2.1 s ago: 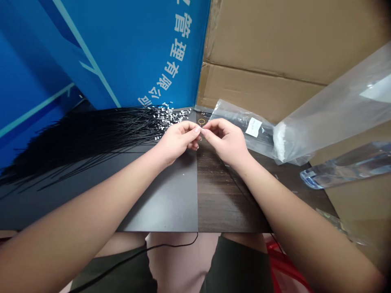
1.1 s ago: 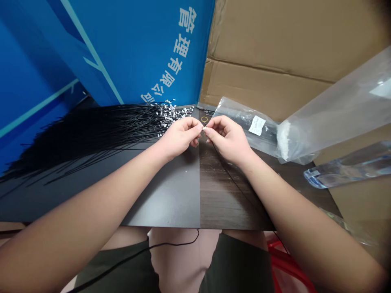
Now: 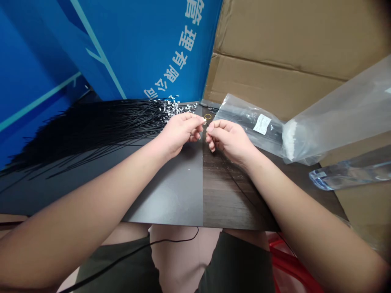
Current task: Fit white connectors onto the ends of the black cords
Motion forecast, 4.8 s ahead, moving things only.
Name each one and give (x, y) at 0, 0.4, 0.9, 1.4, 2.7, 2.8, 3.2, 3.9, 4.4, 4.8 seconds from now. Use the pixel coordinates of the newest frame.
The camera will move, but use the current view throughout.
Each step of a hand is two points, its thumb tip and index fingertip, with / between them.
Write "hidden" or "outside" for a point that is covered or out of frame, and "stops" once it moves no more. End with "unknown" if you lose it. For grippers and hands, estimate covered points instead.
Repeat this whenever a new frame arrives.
thin black cord: (238, 186) (242, 186) (247, 186) stops

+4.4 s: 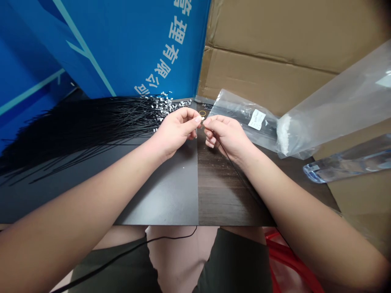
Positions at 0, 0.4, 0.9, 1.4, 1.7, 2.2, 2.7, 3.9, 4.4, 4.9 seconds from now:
thin black cord: (244, 182) (244, 182) (239, 182) (239, 183) (240, 183) (235, 182) (222, 189) (205, 194) (198, 195) (186, 196)
left hand: (207, 120)/(199, 123) (205, 120)/(199, 123) (202, 120)/(198, 124) (201, 123)/(198, 125) (201, 124)/(199, 126) (198, 120)/(194, 125) (199, 126)/(195, 130) (201, 127)/(200, 131) (198, 128)/(198, 131) (197, 128)/(198, 131)
right hand: (201, 124)/(207, 127) (199, 124)/(206, 128) (196, 126)/(201, 127) (199, 128)/(202, 130) (199, 127)/(203, 130) (203, 122)/(201, 124) (203, 127)/(198, 129) (205, 122)/(204, 125) (204, 124)/(203, 126) (206, 125)/(202, 128)

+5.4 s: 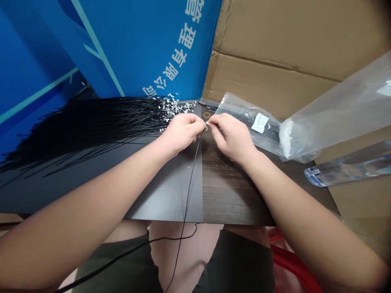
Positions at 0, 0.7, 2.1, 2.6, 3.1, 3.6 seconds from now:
thin black cord: (189, 194) (188, 193) (117, 104) hidden hidden hidden
small white connector: (207, 123) (209, 122) (175, 89) hidden hidden hidden
left hand: (205, 128)/(202, 133) (210, 126)/(203, 132) (177, 89)/(171, 90) (228, 158)/(219, 162) (230, 153)/(219, 158) (230, 152)/(219, 157)
right hand: (212, 126)/(206, 128) (212, 125)/(209, 126) (256, 98)/(251, 101) (232, 117)/(234, 119) (220, 109)/(219, 111) (213, 111)/(214, 110)

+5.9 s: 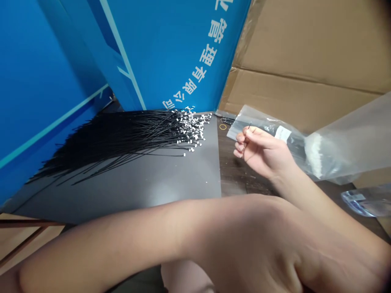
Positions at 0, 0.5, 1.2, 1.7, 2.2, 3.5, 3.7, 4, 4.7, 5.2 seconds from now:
thin black cord: (243, 156) (241, 160) (247, 202) (247, 203) (276, 213) (298, 191) (300, 190) (297, 194) (295, 190) (294, 188)
right hand: (243, 134)/(249, 137) (240, 135)/(245, 139) (236, 140)/(236, 145) (233, 142)/(233, 144) (279, 130)/(275, 134) (336, 102)/(316, 113) (340, 103)/(318, 114) (328, 101)/(312, 115) (332, 99)/(317, 112) (334, 97)/(317, 111)

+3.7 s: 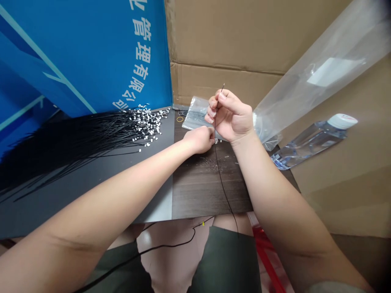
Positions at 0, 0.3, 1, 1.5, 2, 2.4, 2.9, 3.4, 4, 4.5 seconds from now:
thin black cord: (218, 161) (217, 165) (218, 162) (219, 161) (219, 160) (218, 161) (219, 159) (218, 159) (211, 183) (210, 184)
left hand: (214, 142)/(211, 143) (213, 144)/(212, 145) (216, 141)/(212, 142) (216, 140)/(213, 142) (215, 138)/(214, 139) (216, 142)/(216, 142) (211, 137)/(212, 138) (212, 141)/(212, 140) (179, 132)/(172, 128) (177, 133)/(172, 129)
right hand: (218, 91)/(221, 100) (213, 90)/(219, 101) (218, 88)/(223, 99) (219, 87)/(223, 98) (221, 86)/(224, 97) (220, 86)/(221, 98) (223, 86)/(220, 99) (220, 87)/(219, 100) (176, 128)/(184, 129) (177, 132)/(181, 134)

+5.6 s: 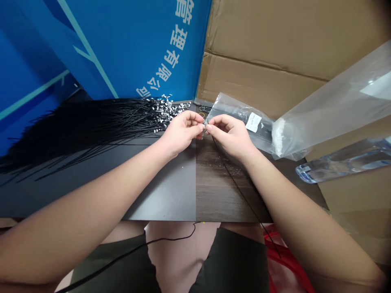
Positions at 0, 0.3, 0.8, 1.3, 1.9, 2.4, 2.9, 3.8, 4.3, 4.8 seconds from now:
thin black cord: (238, 187) (241, 188) (241, 187) (237, 185) (238, 185) (238, 185) (243, 184) stops
left hand: (205, 129)/(202, 123) (207, 132)/(203, 125) (207, 130)/(203, 123) (207, 128)/(205, 128) (204, 129)/(205, 131) (202, 124)/(200, 126) stops

